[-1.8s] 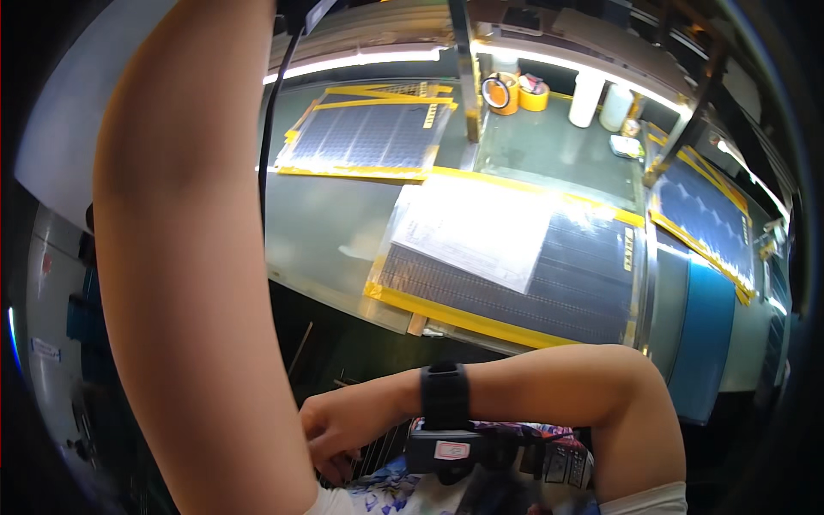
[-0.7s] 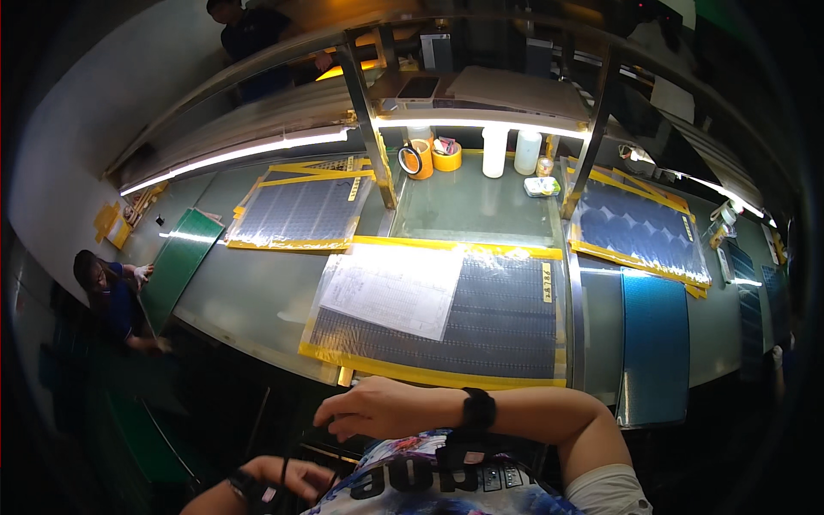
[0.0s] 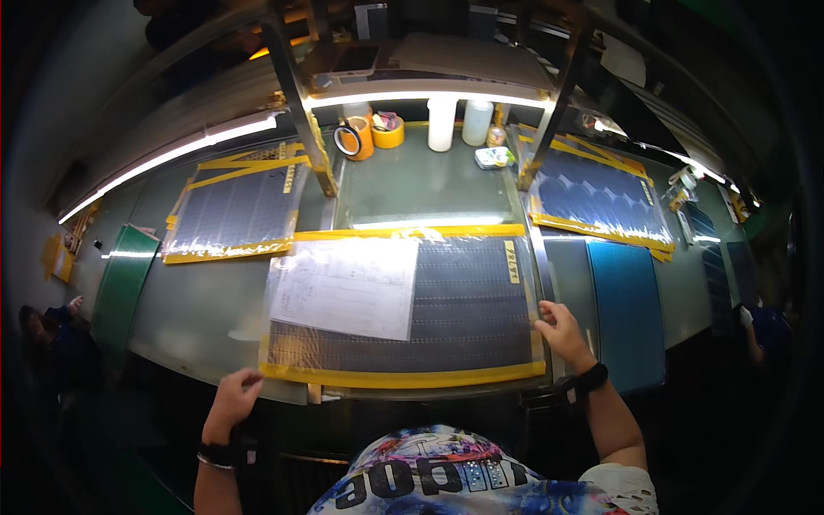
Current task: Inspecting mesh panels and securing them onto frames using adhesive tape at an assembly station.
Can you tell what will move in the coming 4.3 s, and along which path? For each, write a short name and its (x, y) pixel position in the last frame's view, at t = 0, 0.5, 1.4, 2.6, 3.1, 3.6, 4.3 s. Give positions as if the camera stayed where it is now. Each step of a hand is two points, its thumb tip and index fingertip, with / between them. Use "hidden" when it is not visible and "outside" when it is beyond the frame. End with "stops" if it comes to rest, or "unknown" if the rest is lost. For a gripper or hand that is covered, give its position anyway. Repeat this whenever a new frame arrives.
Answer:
yellow-edged clear sleeve with white paper: (402, 305) (403, 305) (410, 346) (284, 270) (290, 266) (288, 265) (252, 260)
black mesh-pattern film sheet: (427, 309) (427, 308) (433, 352) (307, 276) (396, 276) (532, 322) (433, 280)
left hand: (263, 391)/(263, 382) (390, 395)/(379, 349) (323, 400)/(334, 405) (259, 314)/(273, 316) (313, 329)/(328, 325) (268, 325)/(279, 319) (290, 343)/(291, 337)
right hand: (536, 321)/(538, 304) (527, 329)/(534, 325) (529, 396)/(525, 397) (369, 285)/(370, 297) (451, 301)/(447, 310) (660, 376)/(652, 369) (479, 383)/(478, 370)

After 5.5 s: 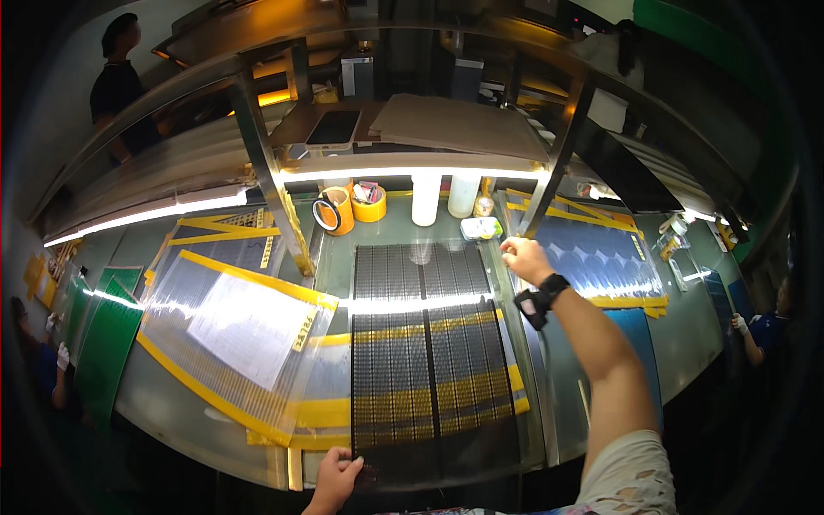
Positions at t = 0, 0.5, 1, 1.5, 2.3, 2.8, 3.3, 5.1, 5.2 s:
small roll of clear yellowish tape: (488, 228) (487, 226) (439, 446) outside (414, 510) (379, 495) (337, 482) (352, 485) (352, 486)
left hand: (358, 460)/(351, 456) (358, 468)/(351, 472) (413, 450)/(420, 442) (413, 507)/(426, 502) outside/(416, 509) (383, 499)/(365, 498) (347, 483)/(330, 487) (363, 482)/(351, 480) (363, 483)/(351, 480)
right hand: (501, 256)/(502, 251) (483, 234)/(484, 229) (457, 452)/(449, 446) outside/(427, 503) (419, 511)/(425, 509) (480, 476)/(487, 479) (517, 460)/(524, 463) (372, 478)/(377, 474) (370, 476)/(375, 473)

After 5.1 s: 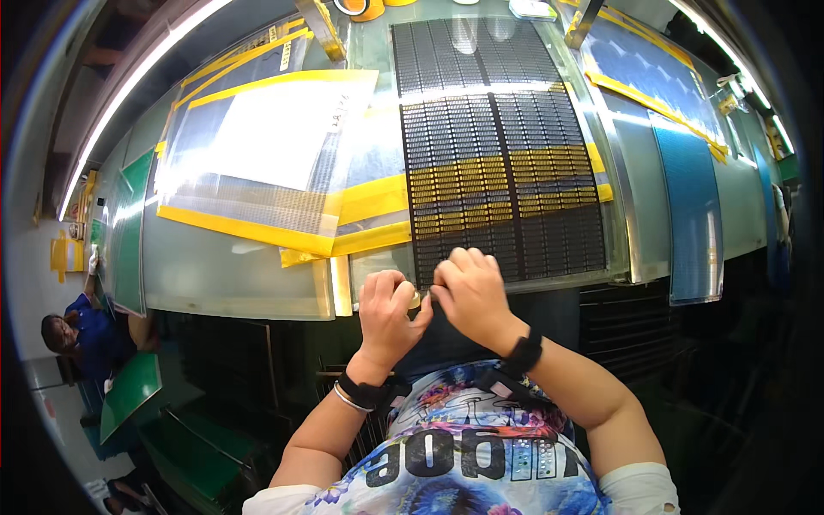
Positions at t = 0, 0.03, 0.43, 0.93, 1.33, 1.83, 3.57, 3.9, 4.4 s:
black mesh-pattern film sheet: (502, 148) (502, 148) (502, 148) (502, 148) (499, 147) (660, 181) (494, 142) stops
small roll of clear yellowish tape: (413, 300) (413, 301) (413, 300) (433, 307) (428, 299) (255, 201) (465, 296) (485, 322) (427, 301)
left hand: (425, 298)/(410, 296) (425, 300)/(411, 296) (421, 311)/(412, 301) (441, 319)/(435, 313) (433, 313)/(433, 306) (290, 225)/(285, 210) (451, 301)/(465, 305) (479, 336)/(491, 335) (440, 307)/(424, 314)
right hand: (435, 291)/(442, 284) (432, 288)/(439, 283) (428, 281)/(438, 279) (551, 326)/(564, 280) (598, 246)/(594, 244) (724, 295)/(713, 283) (542, 278)/(533, 259) (503, 300)/(493, 314) (574, 262)/(579, 267)

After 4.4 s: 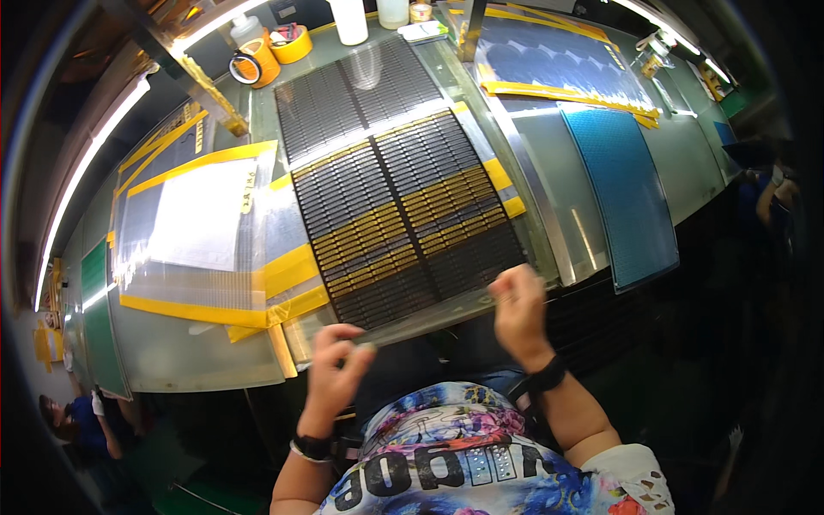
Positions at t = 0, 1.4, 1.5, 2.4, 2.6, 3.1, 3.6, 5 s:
small roll of clear yellowish tape: (359, 350) (330, 356) (331, 355) (307, 333) (307, 327) (344, 339) (352, 340) (453, 68)
left hand: (371, 354)/(360, 362) (344, 345)/(327, 359) (344, 344)/(326, 359) (323, 325)/(311, 332) (325, 327)/(313, 334) (347, 353)/(339, 354) (355, 364)/(351, 356) (329, 313)/(329, 320)
right hand: (495, 283)/(501, 287) (532, 257)/(541, 262) (533, 257)/(541, 263) (347, 314)/(352, 309) (341, 308)/(343, 301) (367, 323)/(370, 321) (365, 321)/(370, 320) (467, 92)/(475, 96)

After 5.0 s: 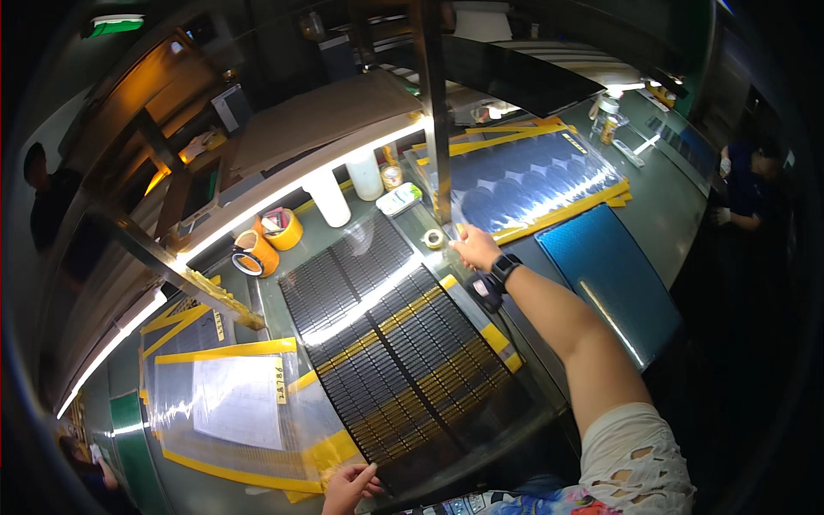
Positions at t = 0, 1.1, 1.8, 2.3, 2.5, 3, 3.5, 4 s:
black mesh-pattern film sheet: (390, 348) (534, 370) (619, 346) (680, 258) (668, 291) (707, 331) (620, 314) (648, 401)
clear sleeve with wide yellow tape bands: (322, 409) (371, 378) (378, 359) (235, 382) (131, 455) (252, 400) stops
left hand: (373, 470)/(374, 473) (392, 418)/(381, 398) (400, 401)/(396, 385) (153, 481)/(149, 461) (97, 461)/(86, 442) (231, 448)/(217, 421) unknown
right hand: (451, 246)/(459, 247) (636, 348)/(626, 340) (724, 319)/(716, 307) (748, 259)/(748, 240) (747, 251)/(745, 232) (747, 223)/(737, 203) (725, 205)/(703, 199) (724, 330)/(714, 313)

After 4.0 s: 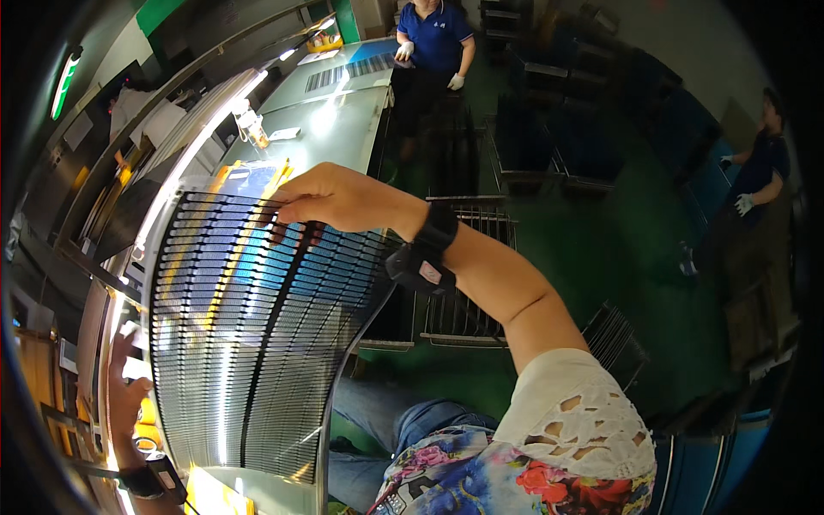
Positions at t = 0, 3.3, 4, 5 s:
blue rectangular panel: hidden (444, 245) (535, 164) (276, 155)
right hand: (280, 217)/(265, 220) (455, 256)/(458, 263) (590, 206)/(591, 233) (342, 269)/(330, 253)

